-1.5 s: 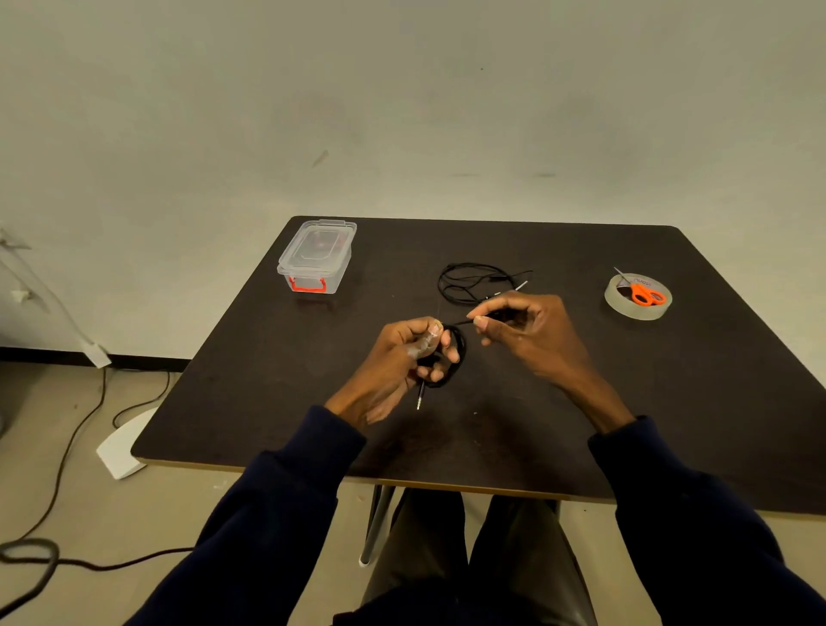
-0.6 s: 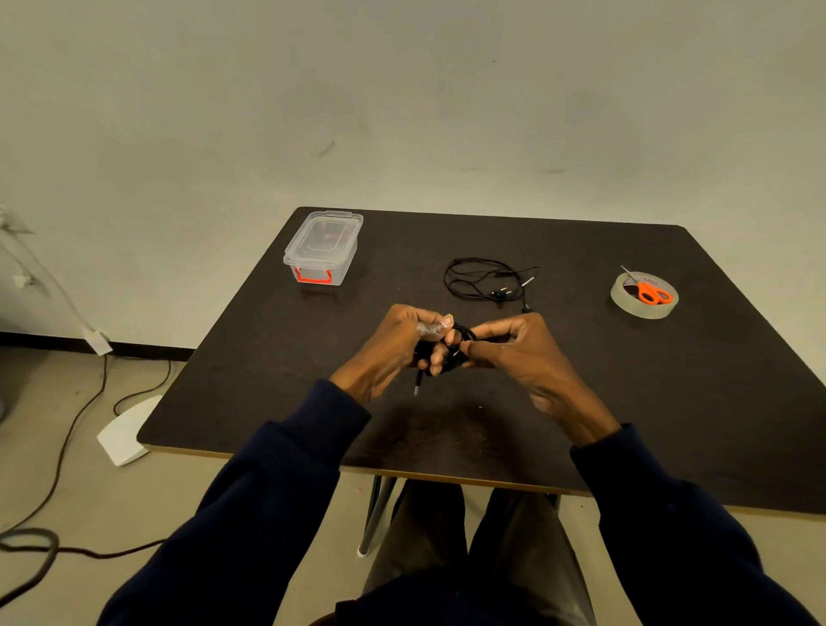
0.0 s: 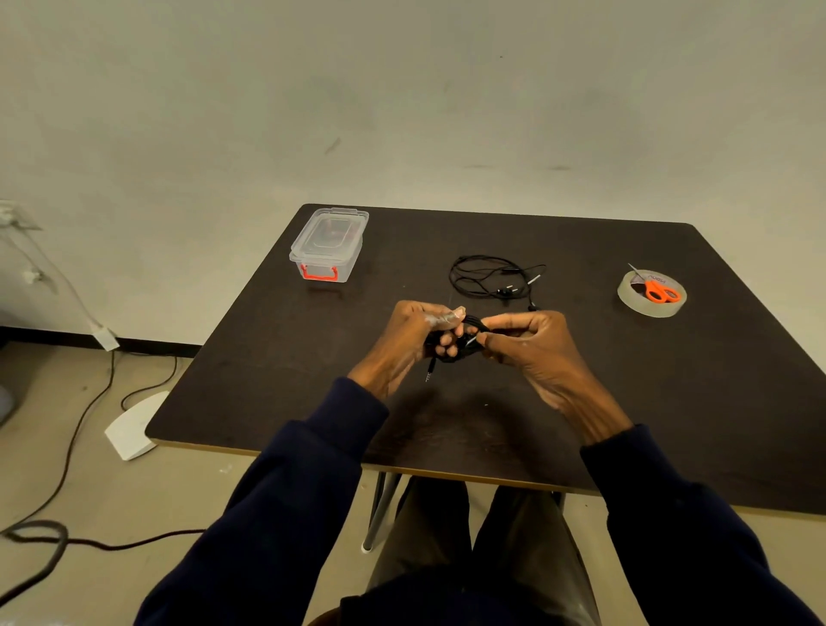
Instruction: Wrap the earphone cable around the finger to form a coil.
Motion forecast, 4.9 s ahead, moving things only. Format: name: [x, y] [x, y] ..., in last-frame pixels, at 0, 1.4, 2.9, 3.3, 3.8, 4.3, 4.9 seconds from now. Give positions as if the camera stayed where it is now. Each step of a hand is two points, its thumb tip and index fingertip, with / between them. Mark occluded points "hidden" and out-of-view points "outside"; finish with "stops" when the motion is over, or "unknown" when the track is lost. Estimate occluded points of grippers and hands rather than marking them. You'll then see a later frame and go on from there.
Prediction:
tightly coiled black earphones: [456, 339] [466, 349] [478, 359] [475, 359] [460, 354] [460, 365] [464, 365]
left hand: [462, 313]/[463, 336] [469, 316]/[475, 334] [485, 322]/[488, 350] [486, 320]/[494, 354] [465, 314]/[469, 346] [464, 323]/[464, 352] [472, 327]/[474, 359]
right hand: [477, 341]/[479, 328] [486, 352]/[481, 328] [511, 304]/[520, 286] [512, 300]/[522, 287] [495, 326]/[503, 312] [491, 344]/[479, 328] [488, 341]/[485, 330]

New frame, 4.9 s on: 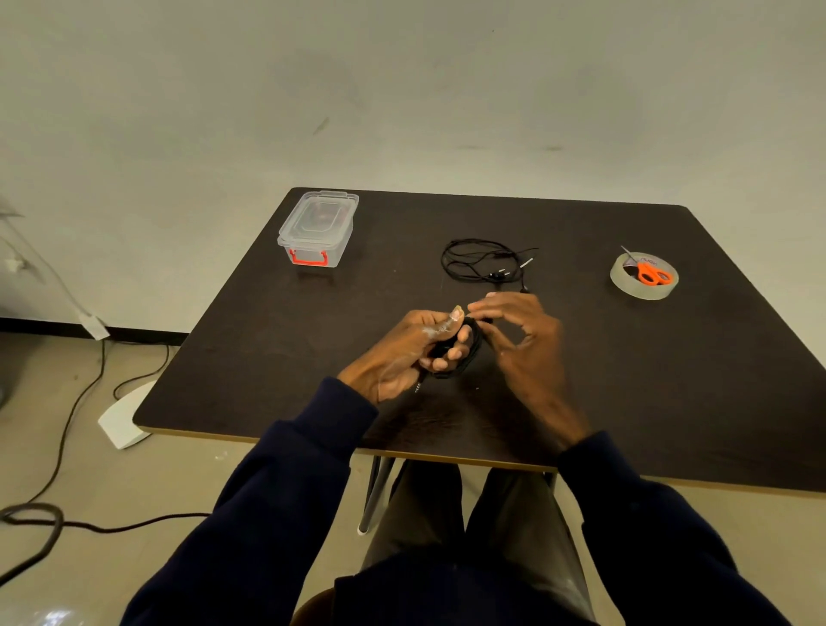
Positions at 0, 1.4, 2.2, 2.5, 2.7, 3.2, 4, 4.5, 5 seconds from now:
tightly coiled black earphones: [454, 348] [455, 351] [463, 340] [459, 344] [462, 344] [469, 353] [459, 370] [459, 364] [454, 370]
left hand: [462, 310]/[465, 342] [456, 318]/[449, 337] [451, 305]/[455, 328] [447, 308]/[451, 324] [455, 317]/[456, 325] [459, 331]/[471, 330] [460, 344]/[470, 350] [445, 346]/[462, 341] [461, 344]/[469, 351]
right hand: [479, 324]/[475, 313] [469, 347]/[469, 340] [475, 330]/[468, 323] [472, 341]/[465, 319] [468, 344]/[470, 316] [471, 360]/[470, 322] [472, 361]/[473, 353] [488, 346]/[479, 337] [473, 348]/[470, 334]

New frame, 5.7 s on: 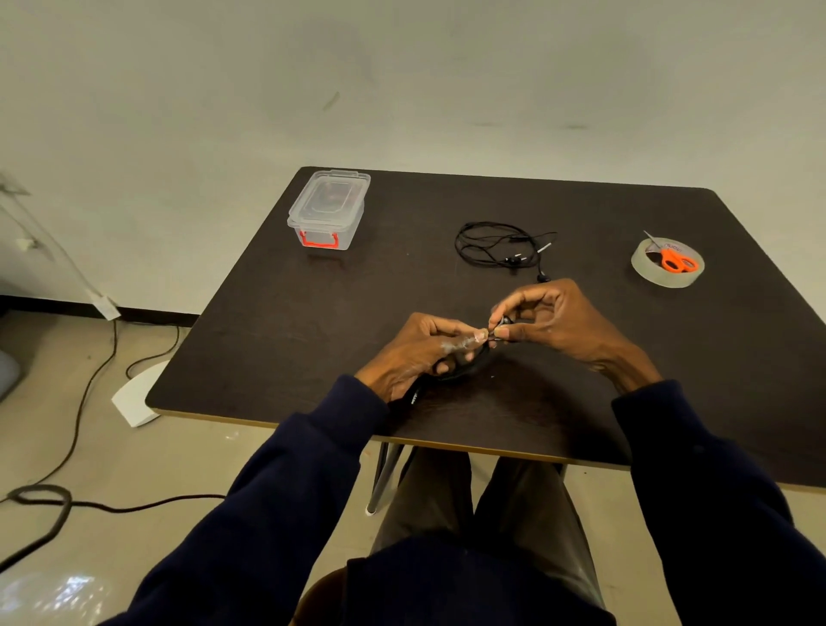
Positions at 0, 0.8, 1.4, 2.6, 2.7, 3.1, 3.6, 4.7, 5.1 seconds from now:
tightly coiled black earphones: [462, 358] [458, 314] [459, 288] [468, 304] [470, 304] [474, 304] [458, 310] [475, 331] [478, 331]
left hand: [476, 340]/[486, 342] [458, 289]/[465, 291] [449, 272]/[456, 267] [456, 294]/[456, 284] [458, 294]/[457, 284] [458, 295]/[455, 283] [443, 304]/[444, 295] [466, 320]/[466, 312] [461, 315]/[460, 315]
right hand: [498, 335]/[493, 320] [461, 342]/[445, 347] [466, 339]/[454, 333] [479, 316]/[473, 309] [487, 298]/[481, 301] [485, 310]/[489, 308] [497, 340]/[503, 332] [503, 346]/[505, 331] [504, 347]/[504, 321]

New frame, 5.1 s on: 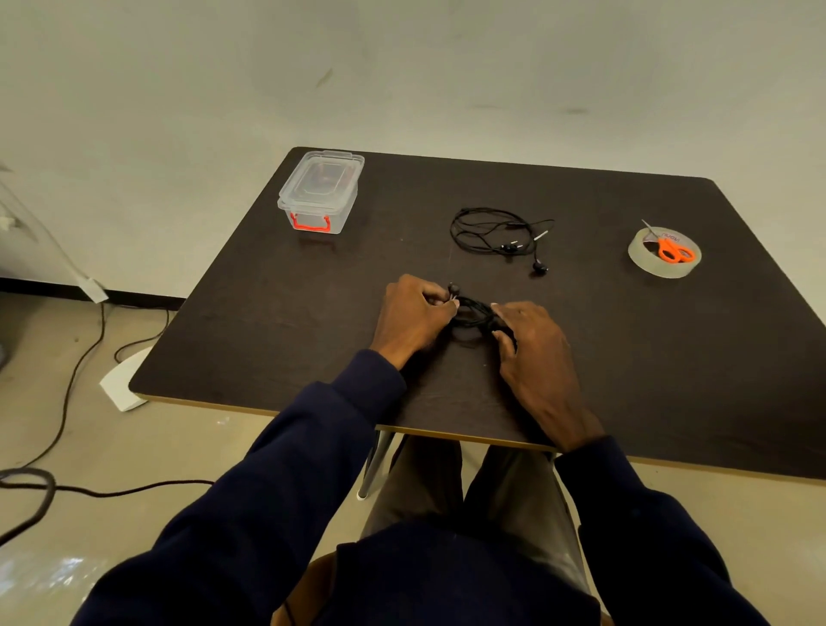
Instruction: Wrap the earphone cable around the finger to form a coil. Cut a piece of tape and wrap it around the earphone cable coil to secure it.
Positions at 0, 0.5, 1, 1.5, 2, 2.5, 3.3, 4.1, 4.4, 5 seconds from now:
tightly coiled black earphones: [471, 319] [465, 323] [460, 322] [468, 323] [472, 321] [467, 321] [453, 331] stops
left hand: [454, 303]/[453, 302] [453, 290]/[447, 300] [448, 301]/[459, 297] [445, 318]/[451, 299] [443, 315]/[446, 308] [454, 325]/[455, 294] [460, 344]/[460, 304] [443, 281]/[448, 270] [462, 261]/[467, 259] [559, 237]/[562, 237]
right hand: [496, 336]/[497, 309] [482, 349]/[479, 335] [480, 343]/[479, 328] [491, 333]/[492, 322] [507, 331]/[502, 324] [494, 344]/[496, 308] [493, 343]/[483, 310] [508, 319]/[505, 294] [539, 267]/[523, 248] [630, 259]/[656, 242]

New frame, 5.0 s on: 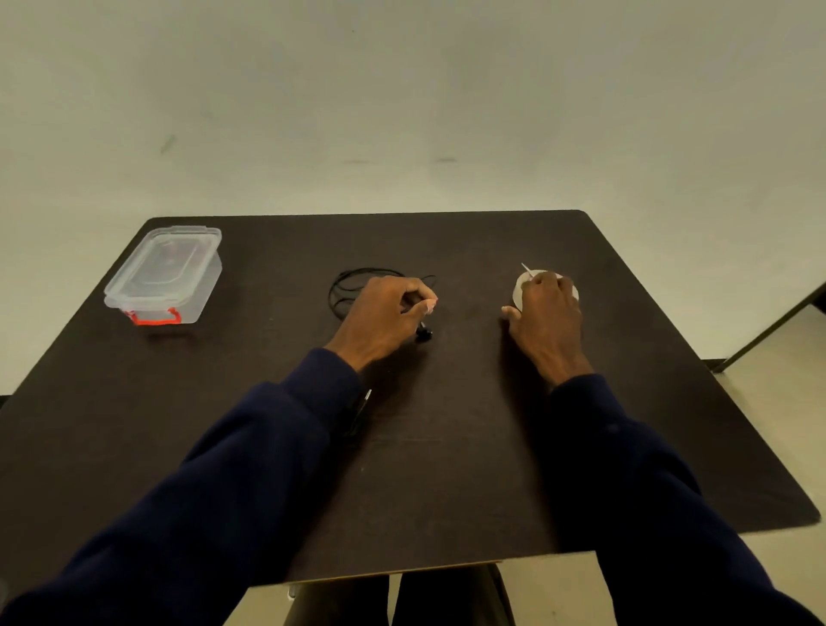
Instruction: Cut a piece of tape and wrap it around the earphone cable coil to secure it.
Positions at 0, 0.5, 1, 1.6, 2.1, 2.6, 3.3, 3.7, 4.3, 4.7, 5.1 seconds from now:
roll of clear tape: [545, 293] [458, 349] [432, 383] [382, 358] [353, 372] [347, 367] [373, 375] [381, 385] [349, 392] [339, 364] [306, 352]
orange-handled scissors: [543, 285] [451, 340] [470, 359] [461, 394] [431, 380] hidden hidden hidden [452, 386] [440, 370] [436, 367]
left hand: [430, 304]/[435, 302] [376, 326]/[382, 317] [397, 392]/[402, 361] [376, 376]/[378, 347] [316, 377]/[317, 338] [304, 350]/[305, 346] [337, 357]/[327, 340] [334, 344]/[338, 342] [346, 314]/[340, 318] [337, 315]/[325, 305] [308, 309]/[299, 294]
right hand: [511, 310]/[533, 289] [446, 374]/[439, 348] [473, 380]/[466, 356] [457, 415]/[454, 389] [374, 407]/[379, 364] [358, 403]/[368, 353] [359, 392]/[376, 353] [358, 395]/[385, 360] [442, 402]/[465, 391] [430, 376]/[454, 376] [451, 380]/[458, 362]

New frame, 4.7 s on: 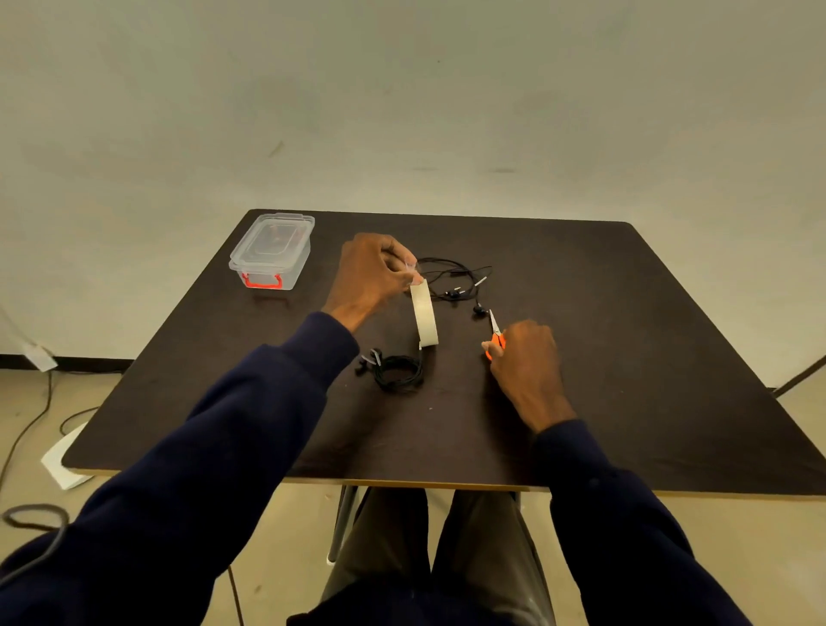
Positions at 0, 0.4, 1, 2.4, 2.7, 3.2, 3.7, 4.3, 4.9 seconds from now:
roll of clear tape: [423, 314] [396, 305] [396, 307] [420, 303] [423, 306] [433, 306] [450, 313] [469, 333] [466, 351]
orange-handled scissors: [497, 338] [492, 337] [505, 339] [444, 278] [446, 281] [460, 284] [486, 298] [531, 338] [515, 347]
left hand: [420, 280]/[411, 271] [396, 275]/[389, 262] [399, 279]/[400, 269] [410, 245]/[405, 247] [418, 270]/[413, 256] [426, 267]/[424, 259] [448, 272]/[452, 269] [488, 301]/[488, 304] [487, 326]/[488, 326]
right hand: [488, 342]/[508, 345] [506, 348]/[512, 334] [508, 359]/[514, 330] [438, 287]/[451, 265] [446, 293]/[460, 266] [461, 299]/[475, 269] [484, 311]/[496, 282] [525, 359]/[528, 346] [517, 364]/[511, 346]

